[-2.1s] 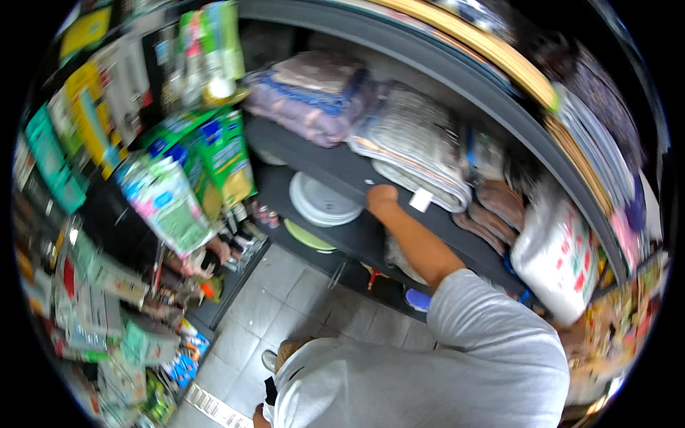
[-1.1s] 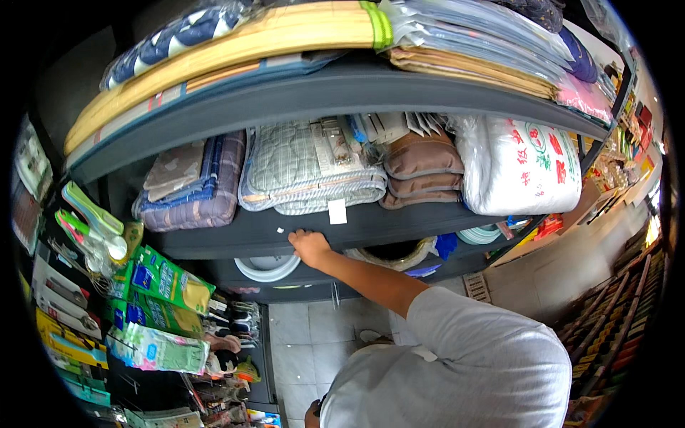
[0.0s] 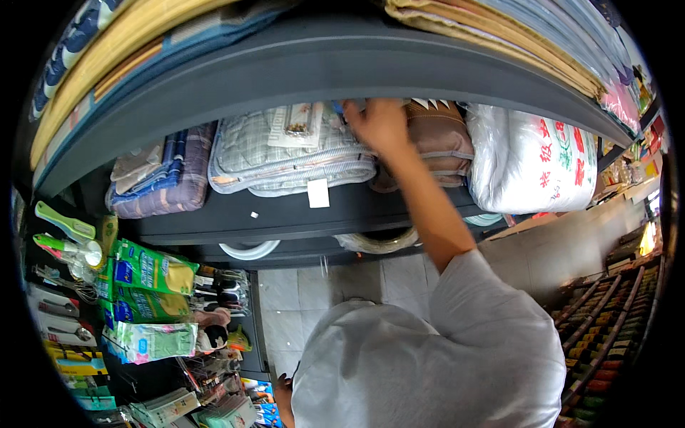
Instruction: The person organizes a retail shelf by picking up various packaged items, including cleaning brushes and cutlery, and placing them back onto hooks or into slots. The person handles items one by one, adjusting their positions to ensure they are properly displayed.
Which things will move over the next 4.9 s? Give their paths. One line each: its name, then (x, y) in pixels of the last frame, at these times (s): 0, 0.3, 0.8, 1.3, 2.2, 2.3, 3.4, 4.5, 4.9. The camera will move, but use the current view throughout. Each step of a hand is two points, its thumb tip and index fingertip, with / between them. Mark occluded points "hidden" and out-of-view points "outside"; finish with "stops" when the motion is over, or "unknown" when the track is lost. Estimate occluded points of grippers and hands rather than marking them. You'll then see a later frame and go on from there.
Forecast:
stack of carded spoons: hidden hidden hidden (449, 110) (448, 123) (471, 136) (269, 354) (219, 392) (211, 385)
left hand: (291, 378)/(282, 371) (291, 377)/(282, 370) (298, 381)/(293, 370) (296, 370)/(288, 363) (440, 139)/(424, 119) (448, 129)/(431, 111) (268, 361)/(268, 345) (221, 400)/(220, 387) (211, 393)/(213, 382)
right hand: (349, 106)/(361, 89) (419, 64)/(428, 55) (452, 65)/(461, 61) (466, 61)/(473, 60) (476, 74)/(475, 75) (478, 78)/(476, 78) (270, 359)/(258, 347) (218, 379)/(217, 375) (207, 361)/(208, 363)

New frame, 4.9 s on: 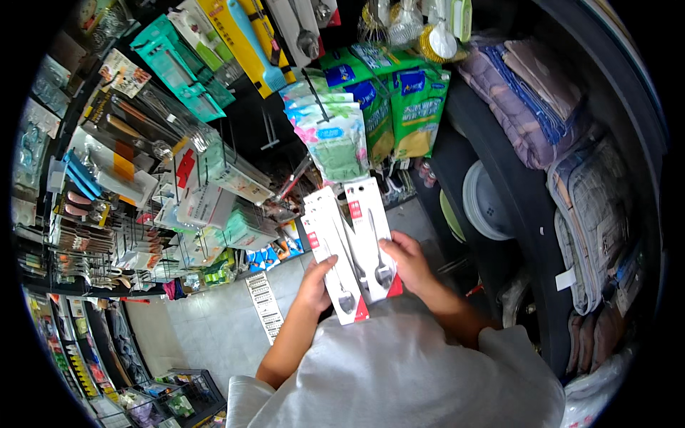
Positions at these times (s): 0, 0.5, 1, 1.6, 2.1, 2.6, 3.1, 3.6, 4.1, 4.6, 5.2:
stack of carded spoons: (345, 254) (340, 230) (349, 240) (306, 258) (315, 248) (317, 251) (287, 280) (276, 279) (272, 281) (265, 282) (263, 264)
metal utensil in clear sleeve: hidden hidden outside outside outside (390, 141) (297, 168) (289, 156) (286, 139) (286, 128) (281, 133)
left hand: (334, 259)/(343, 249) (324, 236)/(337, 229) (343, 240)/(352, 237) (295, 257)/(307, 252) (301, 245)/(313, 241) (305, 250)/(316, 246) (275, 280)/(288, 273) (265, 279)/(278, 272) (259, 282)/(270, 276) (253, 284)/(263, 278) (251, 262)/(264, 258)
right hand: (382, 243)/(375, 241) (364, 230)/(355, 228) (359, 237)/(369, 236) (351, 2)/(360, 5) (386, 9)/(390, 19) (387, 175)/(386, 186) (313, 192)/(319, 184) (305, 180)/(313, 177) (295, 156)/(304, 158) (290, 147)/(300, 144) (294, 159)/(308, 145)

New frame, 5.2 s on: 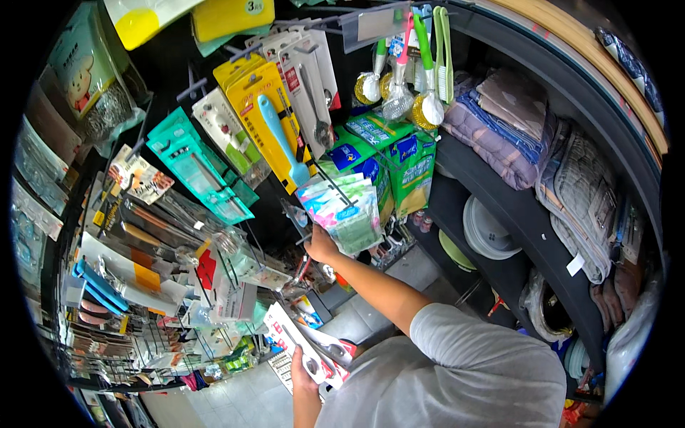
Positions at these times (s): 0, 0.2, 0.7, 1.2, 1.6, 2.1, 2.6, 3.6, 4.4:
stack of carded spoons: (306, 346) (300, 337) (363, 312) (391, 277) (386, 276) (377, 283) (379, 284) (379, 292) (369, 288)
red and white spoon pack: hidden hidden hidden hidden (415, 257) (417, 236) (412, 213) (366, 84) (325, 72)
left hand: (295, 347)/(304, 340) (291, 339)/(302, 332) (356, 317)/(367, 312) (395, 289)/(391, 277) (388, 286)/(389, 270) (378, 295)/(381, 281) (376, 304)/(384, 287) (376, 308)/(382, 286) (373, 301)/(374, 282)
right hand: (307, 240)/(316, 224) (317, 260)/(322, 246) (382, 301)/(372, 308) (420, 266)/(418, 268) (424, 248)/(414, 253) (426, 229)/(421, 237) (424, 216)/(415, 214) (380, 83)/(370, 90) (394, 269)/(385, 264)

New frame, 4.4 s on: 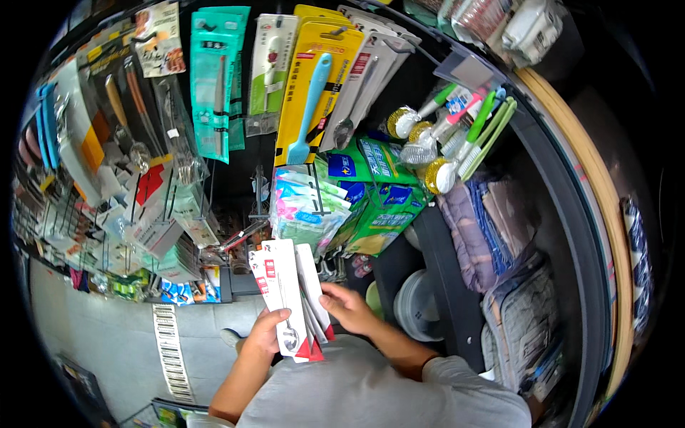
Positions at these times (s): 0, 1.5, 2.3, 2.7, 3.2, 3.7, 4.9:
stack of carded spoons: (289, 300) (285, 280) (290, 269) (269, 290) (268, 294) (278, 298) hidden
red and white spoon pack: hidden (426, 131) (400, 92) (400, 92) (400, 92) hidden hidden
red and white spoon pack: hidden hidden hidden (272, 270) (292, 277) (321, 248) (420, 134)
left hand: (287, 314)/(296, 296) (285, 296)/(304, 273) (294, 281)/(302, 261) (262, 283)/(275, 279) (269, 290)/(279, 283) (285, 302)/(288, 290) unknown
right hand: (322, 295)/(316, 286) (450, 129)/(439, 129) (318, 275)/(325, 266) (292, 293)/(294, 281) (313, 289)/(314, 271) (343, 269)/(340, 268) (435, 158)/(425, 162)

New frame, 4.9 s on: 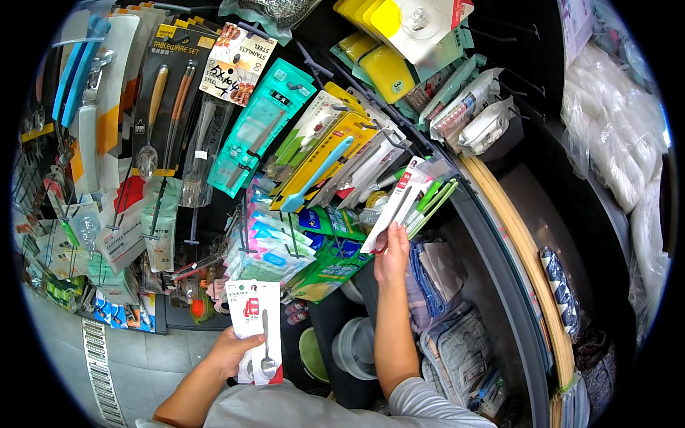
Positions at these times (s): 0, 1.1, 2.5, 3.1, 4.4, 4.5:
stack of carded spoons: hidden (261, 333) (248, 334) (246, 332) hidden hidden
red and white spoon pack: (397, 205) (373, 176) (373, 176) hidden hidden hidden
red and white spoon pack: hidden hidden (401, 213) (380, 183) stops
right hand: (396, 223)/(388, 225) (379, 237)/(381, 234) (393, 224)/(385, 220) (316, 296)/(314, 297) (391, 218)/(383, 217) (390, 217)/(382, 217)

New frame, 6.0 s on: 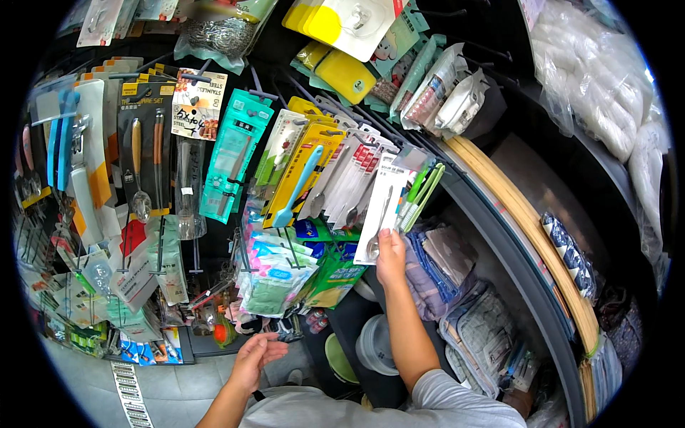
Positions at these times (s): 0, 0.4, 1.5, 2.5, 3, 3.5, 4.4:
white soup spoon pack: (382, 211) (375, 197) (363, 189) (363, 189) (363, 189) (363, 189) hidden
white blister pack with metal parts: hidden hidden (504, 350) (473, 349) (369, 367) (261, 385) (119, 377)
left hand: (262, 338)/(275, 336) (263, 339)/(274, 338) (310, 349)/(311, 351) (372, 381)/(371, 382) (342, 355)/(345, 355) (231, 369)/(239, 371) (103, 360)/(106, 358)
right hand: (384, 230)/(371, 229) (380, 215)/(367, 220) (467, 360)/(469, 357) (465, 371)/(463, 361) (370, 405)/(365, 390) (288, 409)/(284, 393) (210, 385)/(206, 377)

